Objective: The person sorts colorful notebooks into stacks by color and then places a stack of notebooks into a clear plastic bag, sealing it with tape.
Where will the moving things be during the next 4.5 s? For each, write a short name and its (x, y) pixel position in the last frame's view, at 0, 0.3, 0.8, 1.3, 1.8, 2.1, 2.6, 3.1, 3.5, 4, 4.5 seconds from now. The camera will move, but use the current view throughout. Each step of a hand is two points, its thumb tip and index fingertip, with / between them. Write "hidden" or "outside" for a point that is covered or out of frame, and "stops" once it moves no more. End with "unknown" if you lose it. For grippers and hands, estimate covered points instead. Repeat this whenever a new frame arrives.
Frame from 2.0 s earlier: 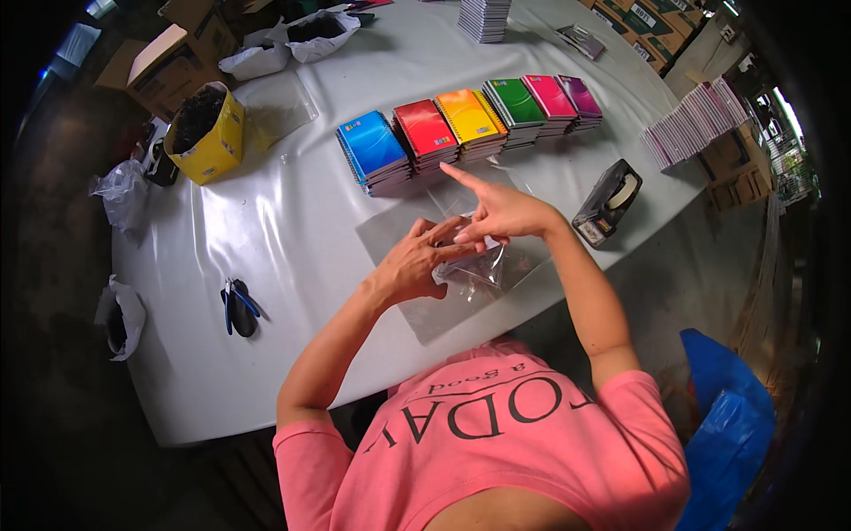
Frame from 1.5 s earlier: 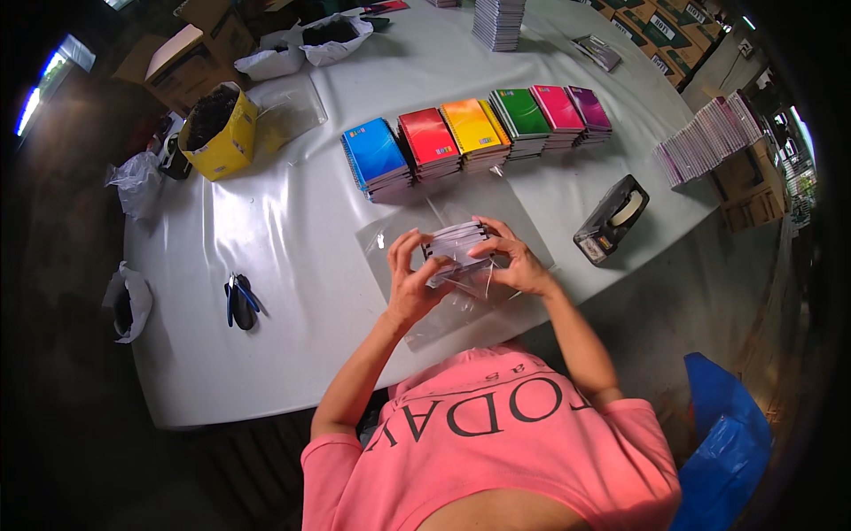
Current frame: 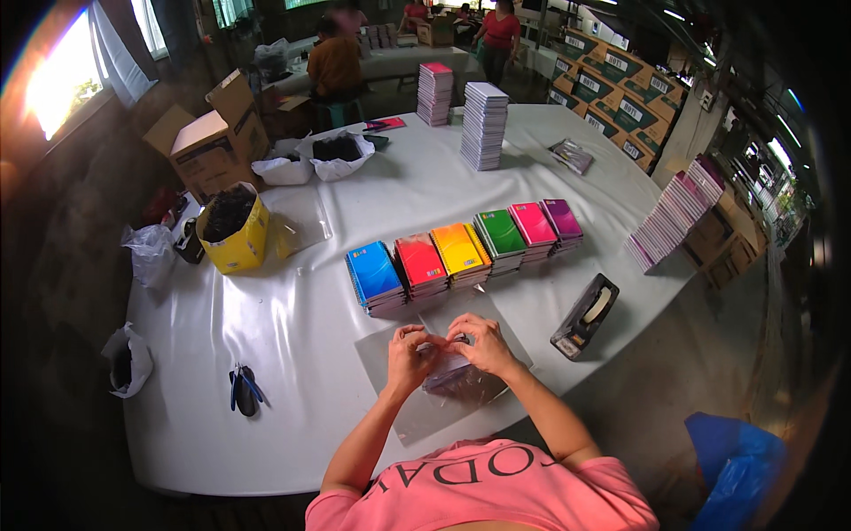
plastic-wrapped notebook bundle: (452, 366) (448, 372) (446, 356) (450, 357) (449, 356) (451, 356) (455, 358) (451, 365) (459, 359) (446, 383) (438, 386)
left hand: (439, 353)/(438, 331) (441, 374)/(440, 334) (442, 379)/(450, 364) (444, 375)/(429, 325) (445, 376)/(432, 323) (448, 377)/(433, 326) (449, 385)/(453, 344) (457, 359)/(448, 327) (456, 372)/(459, 303) (446, 406)/(433, 359) (417, 415)/(403, 373)
right hand: (450, 348)/(450, 339) (458, 362)/(456, 360) (588, 324)/(585, 335) (601, 329)/(590, 326) (586, 370)/(587, 372) (541, 352)/(539, 361) (456, 364)/(453, 389) (449, 374)/(448, 384) (429, 398)/(410, 382) (456, 404)/(459, 366) (452, 408)/(472, 371)

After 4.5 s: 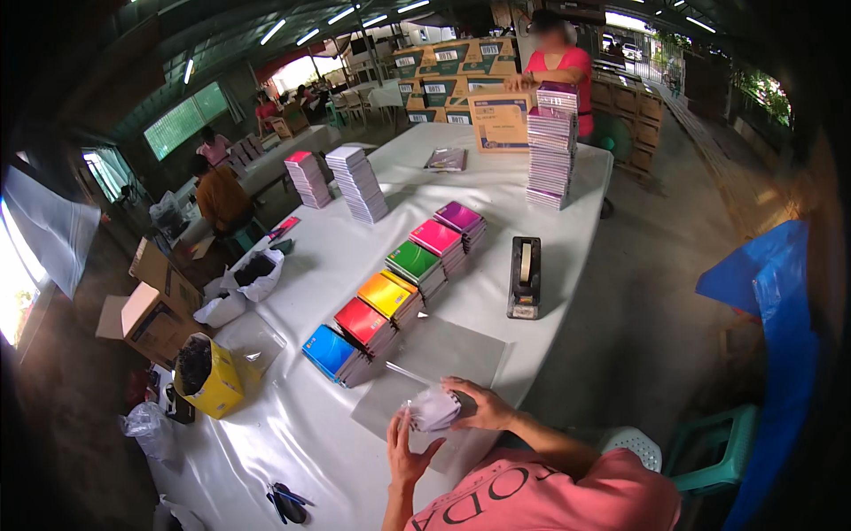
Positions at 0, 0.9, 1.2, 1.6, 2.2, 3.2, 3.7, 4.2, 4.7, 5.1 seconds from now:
left hand: (433, 443)/(397, 415) (408, 387)/(413, 362) (352, 385)/(335, 364) (410, 439)/(398, 411) (419, 432)/(435, 405) (419, 447)/(444, 398) (424, 447)/(450, 396) (416, 450)/(449, 397) (431, 433)/(422, 402) (427, 423)/(419, 399)
right hand: (456, 419)/(450, 380) (462, 423)/(426, 412) (468, 421)/(448, 404) (477, 420)/(462, 394) (463, 428)/(429, 421) (526, 281)/(529, 288) (546, 305)/(551, 301) (436, 385)/(417, 338) (483, 386)/(452, 364) (496, 338)/(488, 311)

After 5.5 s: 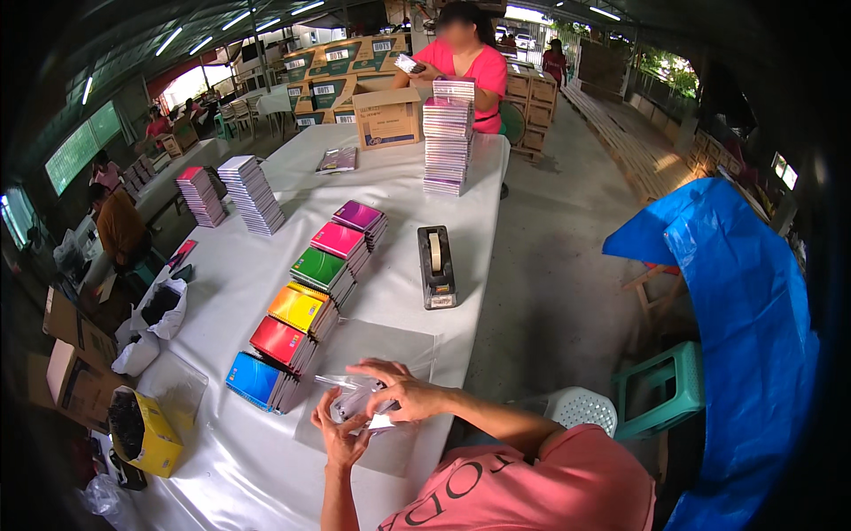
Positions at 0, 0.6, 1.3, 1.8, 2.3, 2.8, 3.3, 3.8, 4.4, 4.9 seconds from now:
plastic-wrapped notebook bundle: (363, 402) (370, 407) (381, 410) (385, 417) (380, 420) (385, 416) (391, 414) stops
left hand: (372, 430)/(367, 412) (385, 421)/(369, 412) (381, 412)/(341, 381) (377, 405)/(299, 373) (378, 421)/(305, 394) (384, 414)/(325, 395) (377, 407)/(373, 408) (378, 413)/(373, 406) (396, 432)/(376, 409) (399, 433)/(397, 420)
right hand: (386, 419)/(375, 413) (378, 421)/(373, 419) (380, 421)/(366, 383) (381, 405)/(375, 374) (379, 419)/(367, 402) (376, 339)/(370, 319) (388, 406)/(382, 399) (385, 405)/(379, 395) (426, 417)/(412, 421) (444, 269)/(452, 274)

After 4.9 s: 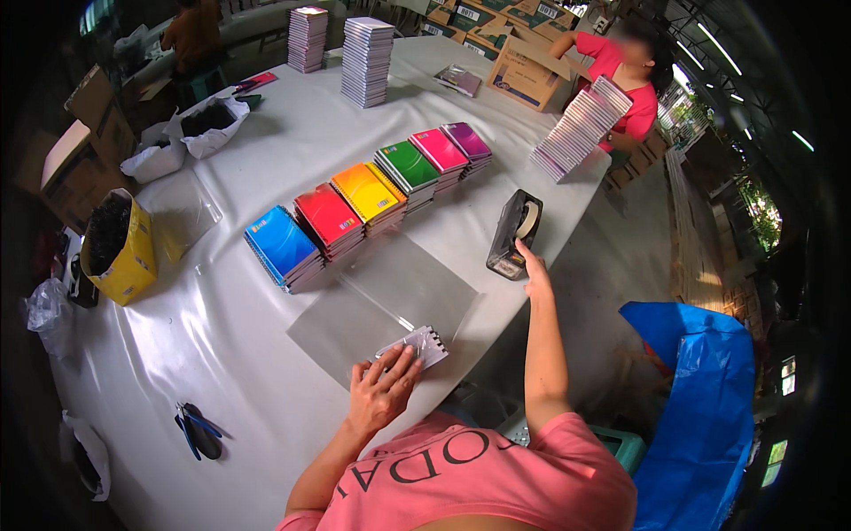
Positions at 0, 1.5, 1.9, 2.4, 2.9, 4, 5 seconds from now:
plastic-wrapped notebook bundle: (415, 352) (418, 357) (479, 318) (636, 106) (590, 82) (604, 89) (604, 89)
black tape dispenser: (515, 234) (515, 234) (515, 234) (515, 234) (515, 234) (505, 256) (507, 253)
left hand: (410, 374)/(419, 362) (419, 388)/(413, 352) (467, 396)/(495, 378) (400, 354)/(360, 326) (408, 350)/(373, 330) (463, 320)/(453, 287) (254, 271)/(238, 262)
right hand: (519, 238)/(518, 247) (420, 376)/(426, 389) (505, 330)/(494, 284) (645, 113)/(639, 98) (604, 90)/(597, 79) (499, 290)/(513, 279) (382, 234)/(353, 187)

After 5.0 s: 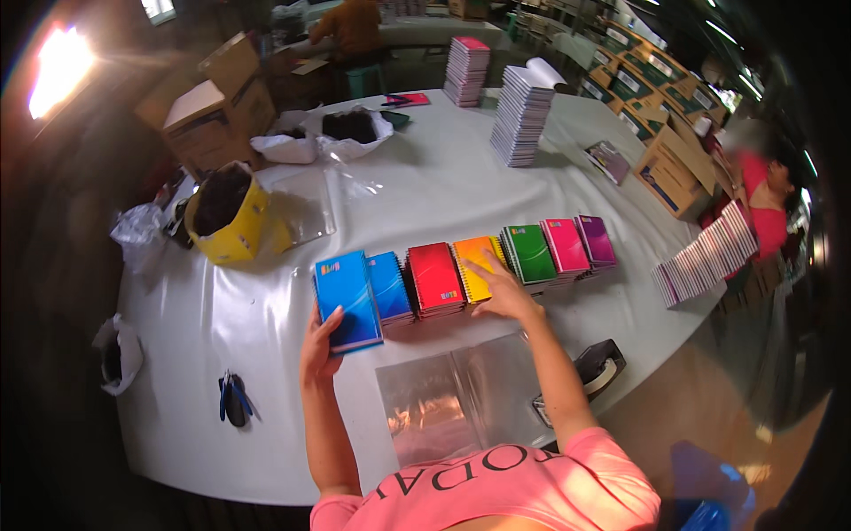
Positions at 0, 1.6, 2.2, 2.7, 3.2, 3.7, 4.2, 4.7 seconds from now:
stack of assorted spiral notebooks: (348, 301) (498, 322) (516, 334) (511, 337) (522, 328) (512, 346) (487, 343) (483, 338)
pink spiral notebooks: (565, 246) (552, 245) (575, 284) (540, 327) (528, 331) (514, 346) (489, 342) (486, 335)
green spiral notebook: hidden (531, 252) (531, 252) (531, 252) (531, 252) (531, 252) (528, 256) (539, 289)
left hand: (343, 308)/(334, 287) (492, 320)/(481, 298) (480, 306)/(495, 296) (449, 316)/(493, 291) (494, 333)/(501, 305) (505, 349)/(492, 325) (483, 347)/(464, 323) (461, 335)/(457, 316)
right hand: (481, 310)/(470, 257) (578, 267)/(558, 241) (602, 269)/(594, 265) (562, 335)/(552, 325) (546, 366)/(546, 325) (585, 286)/(579, 233) (534, 278)/(518, 261) (543, 301)/(531, 283)

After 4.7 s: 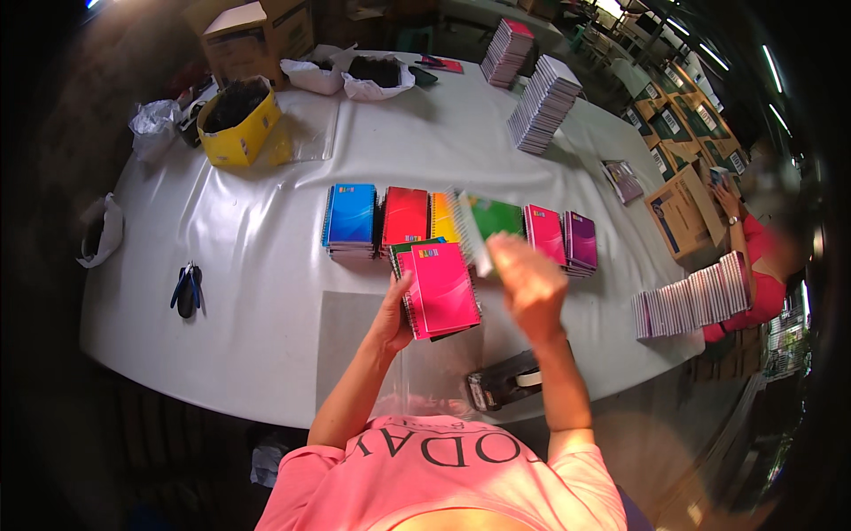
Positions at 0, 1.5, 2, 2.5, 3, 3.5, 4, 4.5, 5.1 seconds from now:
stack of assorted spiral notebooks: (436, 289) (432, 305) (437, 306) (446, 302) (405, 383) (403, 356) (406, 358) (401, 364) (406, 366)
pink spiral notebooks: (440, 288) (463, 304) (469, 302) hidden hidden hidden hidden hidden hidden
green spiral notebook: (491, 231) (440, 306) (441, 307) (441, 318) hidden hidden hidden hidden hidden
purple spiral notebooks: (581, 239) (581, 240) (580, 240) (466, 287) (401, 389) hidden hidden hidden hidden
left hand: (414, 277)/(419, 262) (422, 302)/(422, 280) (427, 301)/(423, 279) (425, 292)/(437, 279) (386, 342)/(404, 328) (402, 392)/(373, 322) (417, 388)/(384, 331) (404, 402)/(365, 326) (410, 385)/(388, 343)
right hand: (503, 264)/(494, 239) (579, 265)/(574, 250) (583, 263)/(584, 258) (472, 339)/(464, 312) (430, 392)/(423, 380) (398, 392)/(427, 326) (398, 382)/(418, 342) (397, 395)/(423, 336) (393, 418)/(399, 365)

